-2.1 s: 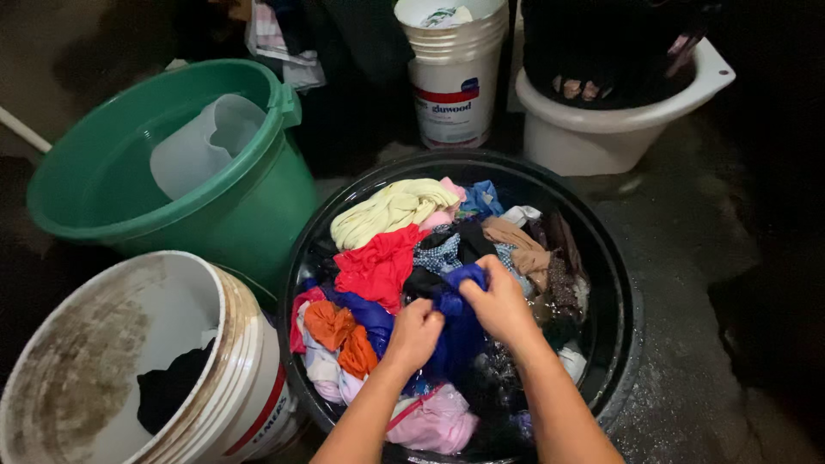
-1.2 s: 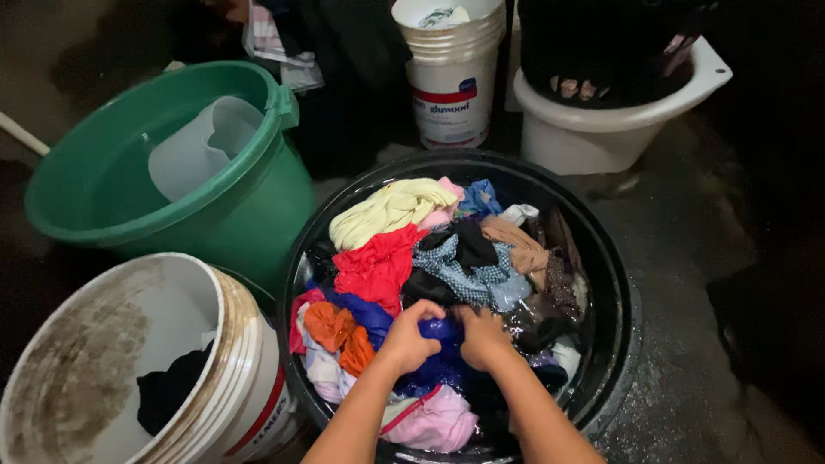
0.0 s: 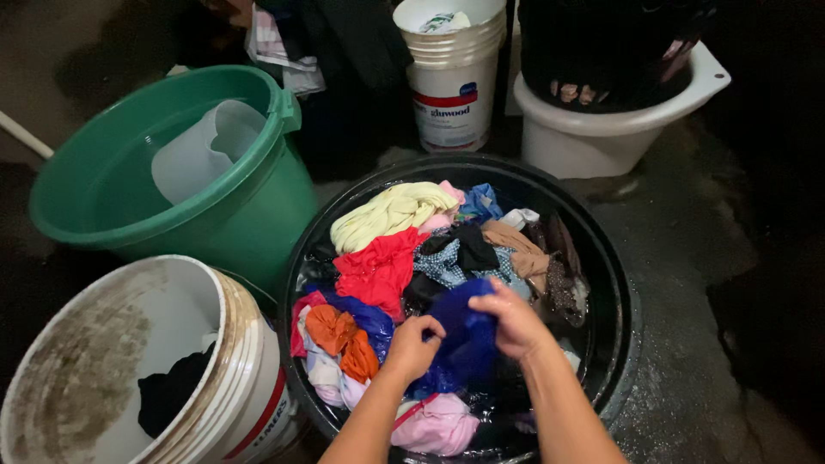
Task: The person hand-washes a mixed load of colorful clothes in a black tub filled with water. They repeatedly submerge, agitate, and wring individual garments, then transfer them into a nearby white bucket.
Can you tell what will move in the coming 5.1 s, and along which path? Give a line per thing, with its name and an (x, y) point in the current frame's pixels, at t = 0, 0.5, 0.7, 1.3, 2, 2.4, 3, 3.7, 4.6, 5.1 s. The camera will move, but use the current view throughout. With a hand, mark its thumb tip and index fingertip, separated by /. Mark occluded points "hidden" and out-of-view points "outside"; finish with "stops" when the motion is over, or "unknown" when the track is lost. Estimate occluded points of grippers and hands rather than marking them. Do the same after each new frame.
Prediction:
royal blue garment: (462, 333) (444, 333) (439, 335) (452, 340) (438, 340) (450, 344) (448, 325) (438, 344) (442, 347) (449, 342)
left hand: (436, 340)/(438, 335) (417, 334)/(401, 297) (425, 347)/(415, 318) (439, 348)/(437, 335) (422, 367)/(419, 323) (440, 345)/(428, 313) (423, 294)/(432, 285) (426, 370)/(427, 365) (416, 354)/(422, 327) (415, 338)/(426, 314)
right hand: (474, 304)/(472, 288) (481, 337)/(482, 316) (464, 345)/(468, 331) (470, 297)/(464, 298) (463, 365)/(468, 323) (461, 340)/(450, 329) (496, 320)/(479, 305) (469, 372)/(456, 349) (467, 357)/(452, 330) (497, 344)/(483, 313)

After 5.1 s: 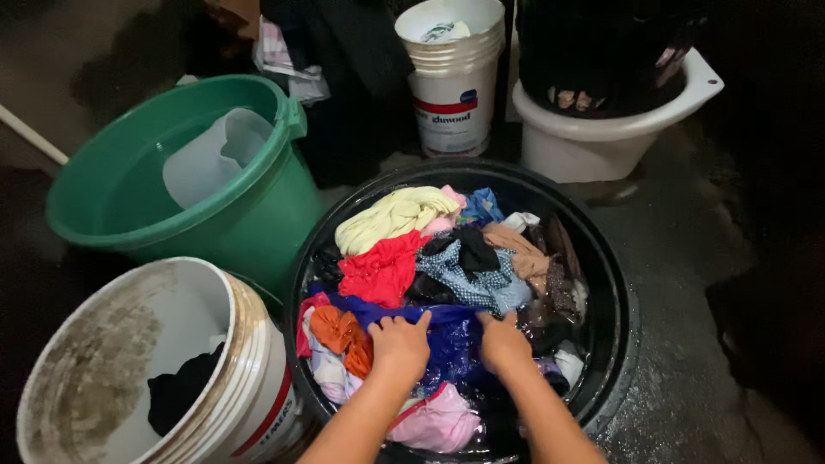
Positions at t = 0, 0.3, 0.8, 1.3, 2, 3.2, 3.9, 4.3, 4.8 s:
royal blue garment: (449, 340) (455, 314) (430, 324) (441, 332) (442, 333) (441, 333) (447, 311) (453, 324) (442, 315)
left hand: (415, 336)/(425, 313) (423, 330)/(419, 323) (433, 370)/(430, 350) (440, 370)/(432, 358) (425, 347)/(426, 338) (433, 358)/(436, 330) (455, 315)/(449, 298) (441, 340)/(443, 296) (432, 323)/(436, 317)
right hand: (495, 343)/(482, 312) (503, 311)/(501, 277) (460, 349)/(462, 330) (478, 335)/(474, 317) (469, 353)/(464, 324) (457, 346)/(458, 317) (442, 329)/(444, 292) (453, 327)/(454, 309) (457, 327)/(451, 312)

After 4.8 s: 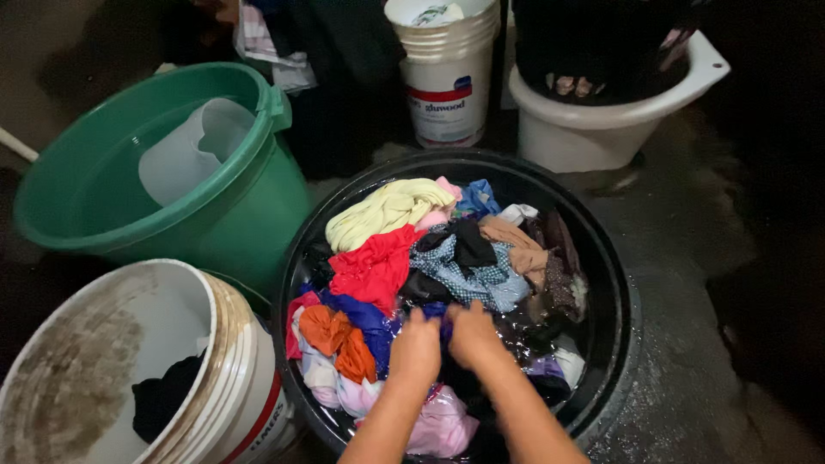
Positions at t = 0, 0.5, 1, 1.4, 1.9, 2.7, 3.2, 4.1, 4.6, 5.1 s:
royal blue garment: (441, 322) (441, 348) (469, 309) (438, 339) (440, 348) (451, 323) (458, 321) (455, 327) (459, 328) (462, 334)
left hand: (430, 332)/(435, 326) (431, 359)/(434, 346) (465, 294)/(452, 281) (423, 345)/(432, 302) (430, 375)/(429, 330) (442, 339)/(440, 313) (478, 358)/(431, 295) (451, 347)/(447, 341) (479, 361)/(473, 350) (485, 356)/(494, 343)
right hand: (457, 335)/(450, 318) (450, 365)/(454, 332) (478, 315)/(457, 267) (452, 351)/(453, 328) (454, 354)/(453, 329) (477, 298)/(455, 308) (450, 308)/(451, 294) (437, 297)/(446, 303) (439, 303)/(447, 293) (459, 298)/(460, 294)

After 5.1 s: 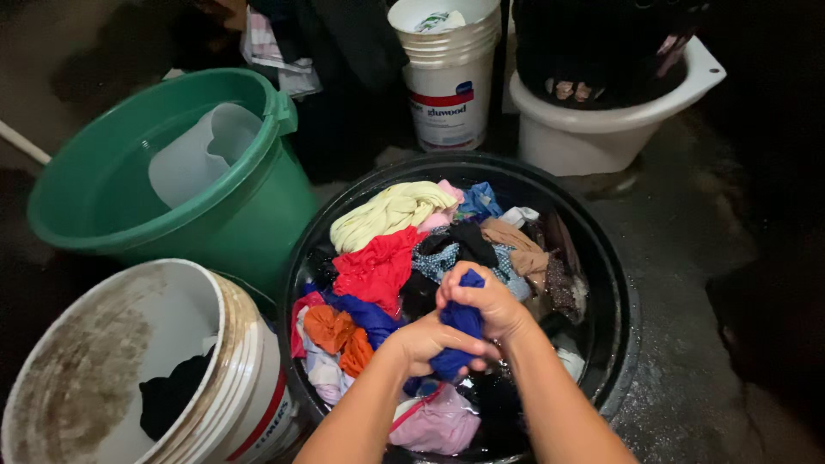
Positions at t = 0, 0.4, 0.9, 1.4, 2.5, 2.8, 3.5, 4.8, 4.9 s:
royal blue garment: (459, 327) (462, 309) (449, 314) (456, 328) (352, 277) (138, 305) (161, 407) (178, 386) (178, 386)
left hand: (481, 349)/(490, 337) (475, 333)/(460, 329) (448, 338)/(439, 333) (438, 334)/(440, 325) (327, 299)/(321, 267) (126, 326)/(112, 294) (142, 344)/(133, 340) (421, 358)/(421, 348) (421, 360)/(419, 353)
right hand: (456, 293)/(457, 289) (449, 256)/(451, 278) (444, 275)/(442, 297) (444, 299)/(449, 310) (341, 262)/(354, 258) (118, 287)/(135, 277) (126, 343)/(132, 323) (457, 378)/(456, 371) (457, 362)/(458, 355)

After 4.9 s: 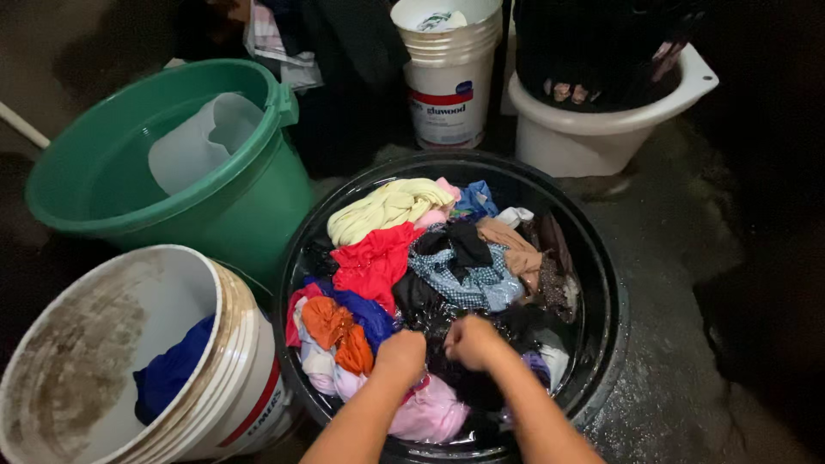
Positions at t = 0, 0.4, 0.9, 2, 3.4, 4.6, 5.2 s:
black garment: (441, 353) (443, 342) (456, 358) (439, 350) (435, 338) stops
left hand: (417, 352)/(415, 345) (434, 378)/(435, 343) (441, 366)/(432, 344) (419, 358)/(419, 345) (432, 366)/(417, 344) (440, 303)/(421, 291) (430, 346)/(435, 329)
right hand: (453, 354)/(454, 348) (444, 367)/(442, 345) (446, 345)/(443, 330) (451, 376)/(448, 333) (447, 365)/(439, 334) (470, 350)/(476, 312) (451, 358)/(452, 335)

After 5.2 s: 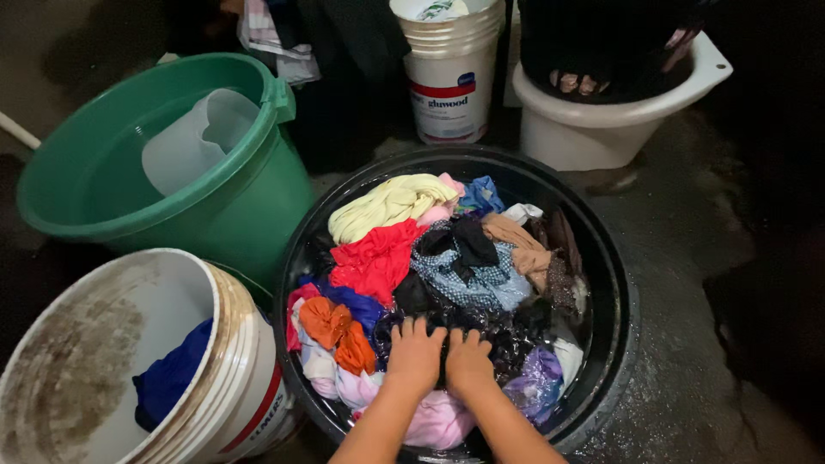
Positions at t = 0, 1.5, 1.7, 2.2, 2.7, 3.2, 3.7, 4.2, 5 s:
black garment: (445, 338) (440, 337) (441, 337) (453, 328) (444, 343) (447, 342) (465, 314) (450, 339) (455, 342)
left hand: (434, 348)/(439, 331) (430, 354)/(425, 323) (428, 356)/(427, 328) (429, 309)/(427, 286) (427, 356)/(430, 335) (420, 359)/(425, 328) (439, 287)/(435, 266) (433, 343)/(439, 328) (428, 326)/(439, 306)
right hand: (456, 360)/(457, 337) (461, 379)/(441, 311) (464, 393)/(443, 320) (470, 325)/(466, 297) (461, 369)/(448, 312) (465, 364)/(452, 317) (480, 289)/(485, 266) (467, 356)/(456, 317) (472, 338)/(471, 323)

